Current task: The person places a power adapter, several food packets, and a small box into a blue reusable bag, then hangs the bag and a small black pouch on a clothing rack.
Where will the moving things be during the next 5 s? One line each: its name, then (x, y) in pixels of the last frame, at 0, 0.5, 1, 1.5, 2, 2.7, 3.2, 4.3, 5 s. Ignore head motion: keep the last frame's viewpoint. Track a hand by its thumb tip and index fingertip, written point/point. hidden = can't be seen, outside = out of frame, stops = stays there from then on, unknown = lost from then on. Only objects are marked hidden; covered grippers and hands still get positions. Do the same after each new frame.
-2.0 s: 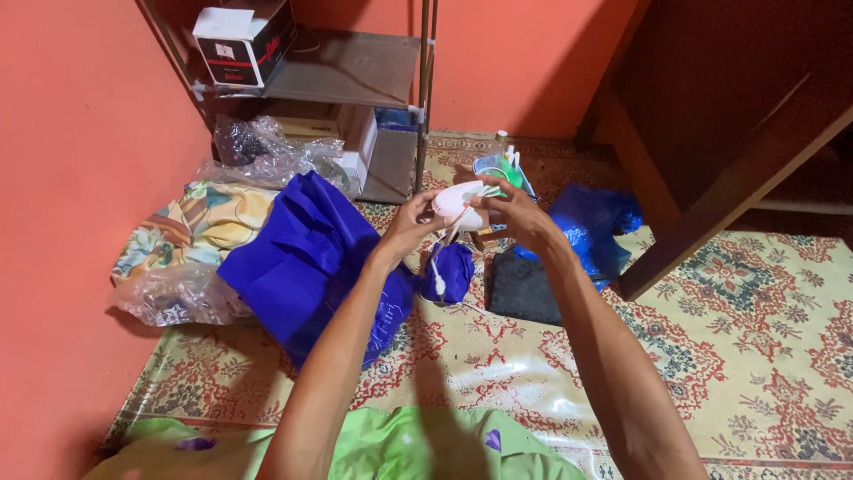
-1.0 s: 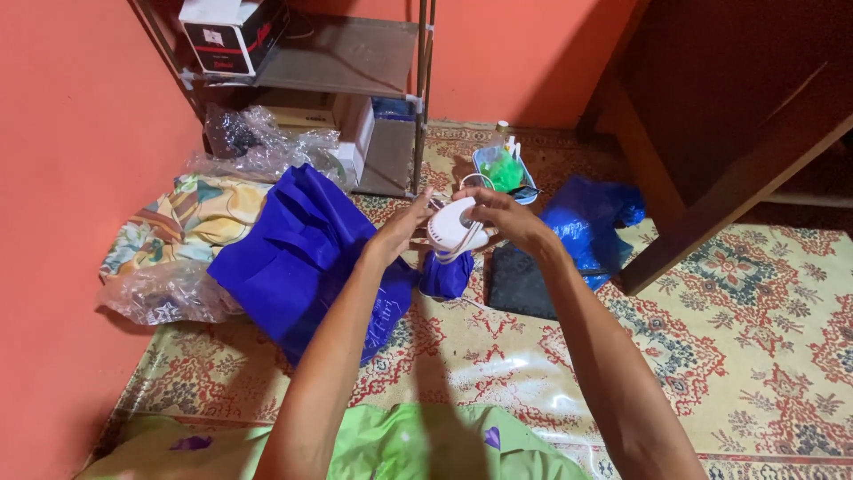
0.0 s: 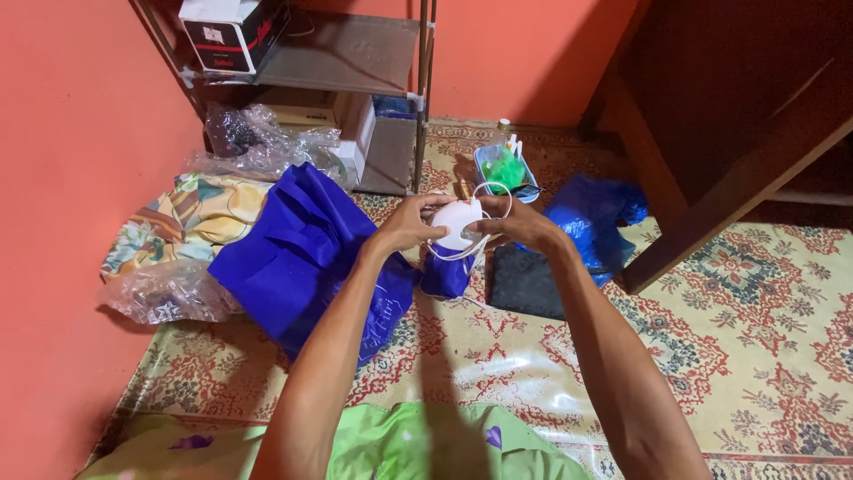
white oval power adapter with cord: (457, 223) (443, 184) (389, 177) (377, 156) (378, 156) (365, 144) (358, 128) (322, 126) (292, 168)
large blue reusable bag: (307, 261) (307, 261) (319, 280) (325, 273) (332, 276) (340, 270) stops
left hand: (447, 234)/(454, 197) (381, 220)/(380, 204) (320, 250)/(326, 242) (277, 215)/(276, 209) (213, 203)/(221, 200) (307, 254)/(294, 260) (331, 253)/(326, 248) (289, 249)/(272, 231) (371, 298)/(394, 276)
right hand: (466, 231)/(460, 206) (452, 192)/(460, 173) (397, 184)/(405, 168) (384, 160)/(395, 141) (383, 156)/(399, 146) (371, 147)/(384, 135) (366, 133)/(375, 119) (334, 129)/(334, 121) (300, 161)/(300, 166)

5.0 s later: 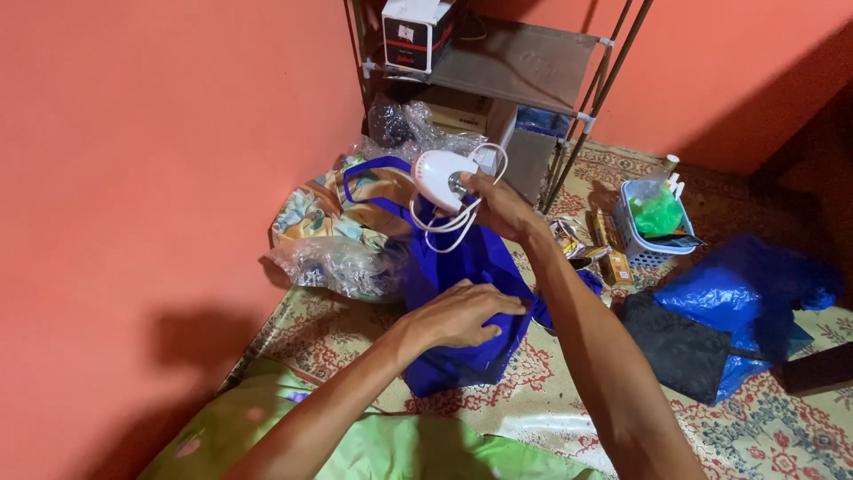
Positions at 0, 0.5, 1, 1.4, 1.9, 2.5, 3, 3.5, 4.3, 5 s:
white oval power adapter with cord: (444, 177) (446, 193) (489, 193) (482, 243) hidden hidden hidden hidden hidden hidden
large blue reusable bag: (464, 287) (463, 315) (463, 290) (470, 292) (471, 286) (469, 283) (458, 283) stops
small blue fabric bundle: (562, 296) (562, 296) (562, 296) (562, 296) (562, 296) (562, 296) (562, 296) (562, 296) (575, 303) (625, 237)
left hand: (495, 331)/(524, 313) (508, 309)/(512, 309) (417, 263)/(414, 235) (404, 255)/(402, 240) (404, 256)/(408, 231) (404, 237)/(401, 216) (524, 221)/(521, 190) (618, 243)/(620, 228) (567, 303)/(548, 269) (605, 241)/(597, 206)
right hand: (456, 172)/(451, 176) (455, 190)/(457, 183) (494, 191)/(502, 179) (495, 246)/(487, 226) (506, 268)/(501, 239) (561, 199)/(568, 190) (613, 215)/(616, 217) (662, 258)/(666, 258) (592, 304)/(607, 289) (626, 237)/(658, 226)

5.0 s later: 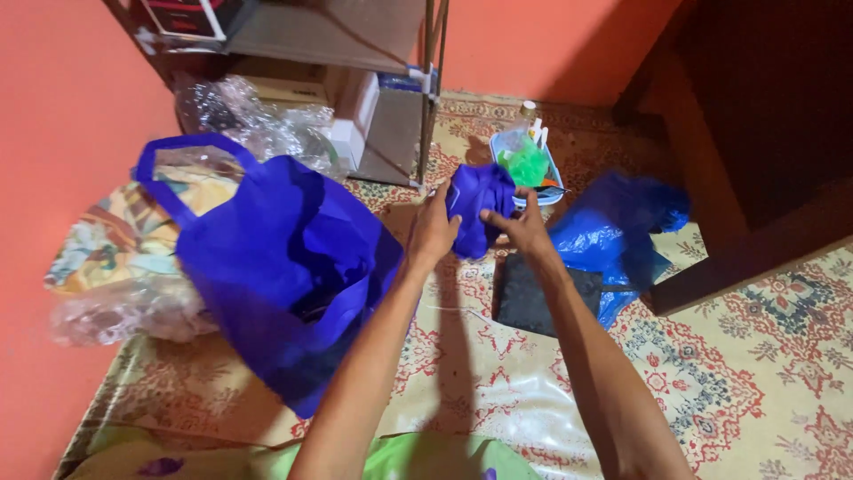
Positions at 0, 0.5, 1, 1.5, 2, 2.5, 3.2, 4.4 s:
small blue fabric bundle: (478, 208) (323, 164) (200, 220) (217, 250) hidden hidden hidden hidden
left hand: (460, 215)/(448, 178) (293, 183)/(283, 132) (210, 243)/(158, 198) (238, 268)/(208, 224) (237, 265)/(215, 228) (271, 236)/(254, 200) (418, 252)/(415, 232) (433, 279)/(436, 280)
right hand: (477, 210)/(510, 189) (351, 164)/(400, 112) (260, 208)/(260, 162) (265, 227)/(250, 189) (284, 225)/(273, 210) (358, 197)/(345, 183) (493, 222)/(487, 211) (491, 246)/(486, 237)

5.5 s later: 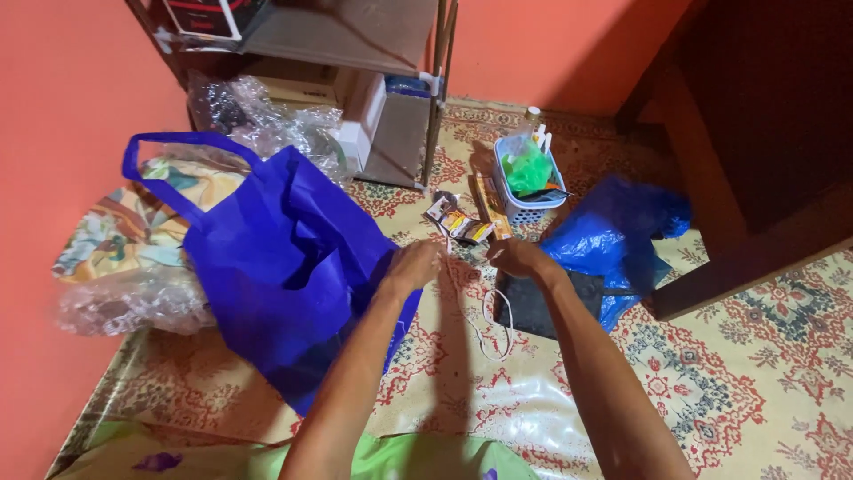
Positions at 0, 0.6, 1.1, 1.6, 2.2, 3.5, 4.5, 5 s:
thin white cable: (480, 324) (487, 323) (499, 292) (455, 214) (378, 179) (269, 254) hidden hidden
left hand: (439, 270)/(447, 263) (446, 279)/(462, 272) (443, 271)/(445, 276) (446, 204)/(447, 197) (372, 187)/(368, 170) (246, 236)/(252, 226) (339, 206)/(339, 186) (425, 241)/(429, 226)
right hand: (489, 261)/(483, 256) (499, 282)/(495, 284) (504, 264)/(499, 265) (483, 195)/(477, 186) (386, 213)/(388, 166) (306, 224)/(302, 217) (433, 205)/(432, 196) (500, 230)/(497, 221)

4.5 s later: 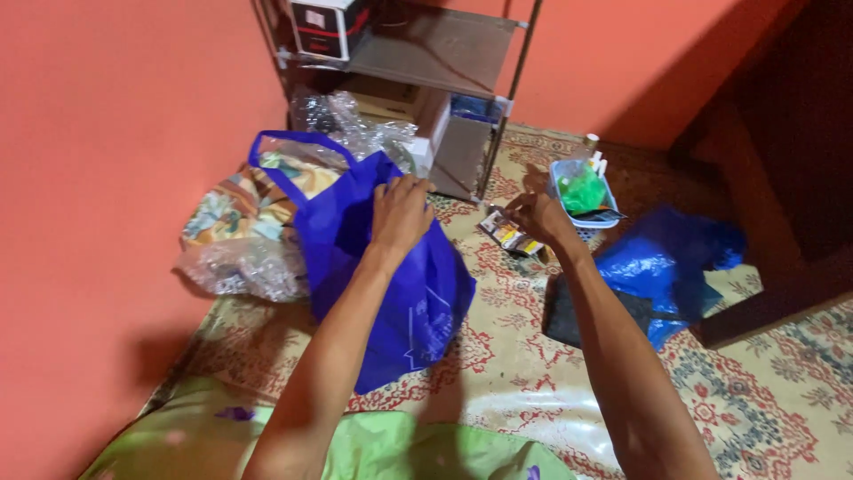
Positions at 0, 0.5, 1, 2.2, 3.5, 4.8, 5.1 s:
black and yellow food packets: (512, 233) (512, 233) (512, 233) (495, 270) (507, 286) (440, 218) (398, 200)
short bundled white cable: hidden hidden hidden hidden (504, 272) (396, 176) (344, 181)
left hand: (430, 207)/(432, 190) (487, 252)/(491, 238) (489, 262)/(490, 244) (489, 292)/(492, 297) (498, 276)/(501, 272) (404, 187)/(400, 183) (352, 193)/(348, 187)
right hand: (507, 216)/(506, 208) (559, 247)/(557, 240) (536, 254)/(538, 240) (531, 279)/(524, 272) (521, 285)/(523, 290) (465, 209)/(462, 204) (420, 194)/(420, 185)

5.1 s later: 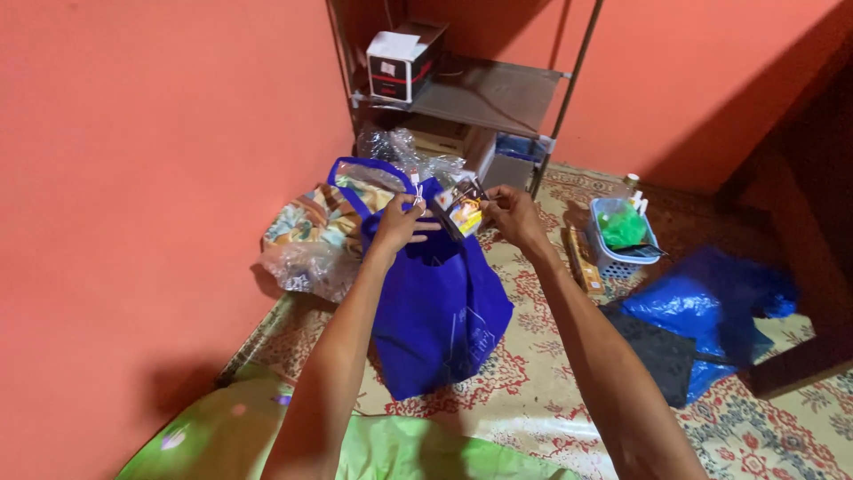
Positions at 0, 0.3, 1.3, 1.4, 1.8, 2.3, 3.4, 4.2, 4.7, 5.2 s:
black and yellow food packets: (461, 211) (441, 205) hidden hidden hidden hidden hidden hidden hidden hidden
short bundled white cable: (417, 193) (393, 204) hidden hidden hidden hidden hidden hidden hidden hidden
left hand: (424, 203)/(419, 199) (390, 221)/(389, 216) (387, 227)/(388, 233) (394, 224)/(396, 228) (433, 208)/(437, 208) (513, 238)/(513, 241) (527, 227)/(524, 229) (516, 197)/(510, 199) (512, 195)/(506, 199) (524, 231)/(521, 233)
right hand: (482, 205)/(482, 198) (462, 206)/(460, 199) (453, 215)/(446, 213) (462, 215)/(455, 212) (503, 219)/(497, 217) (561, 241)/(563, 244) (612, 206)/(610, 211) (582, 203)/(575, 208) (592, 195)/(586, 203) (581, 220)/(583, 228)

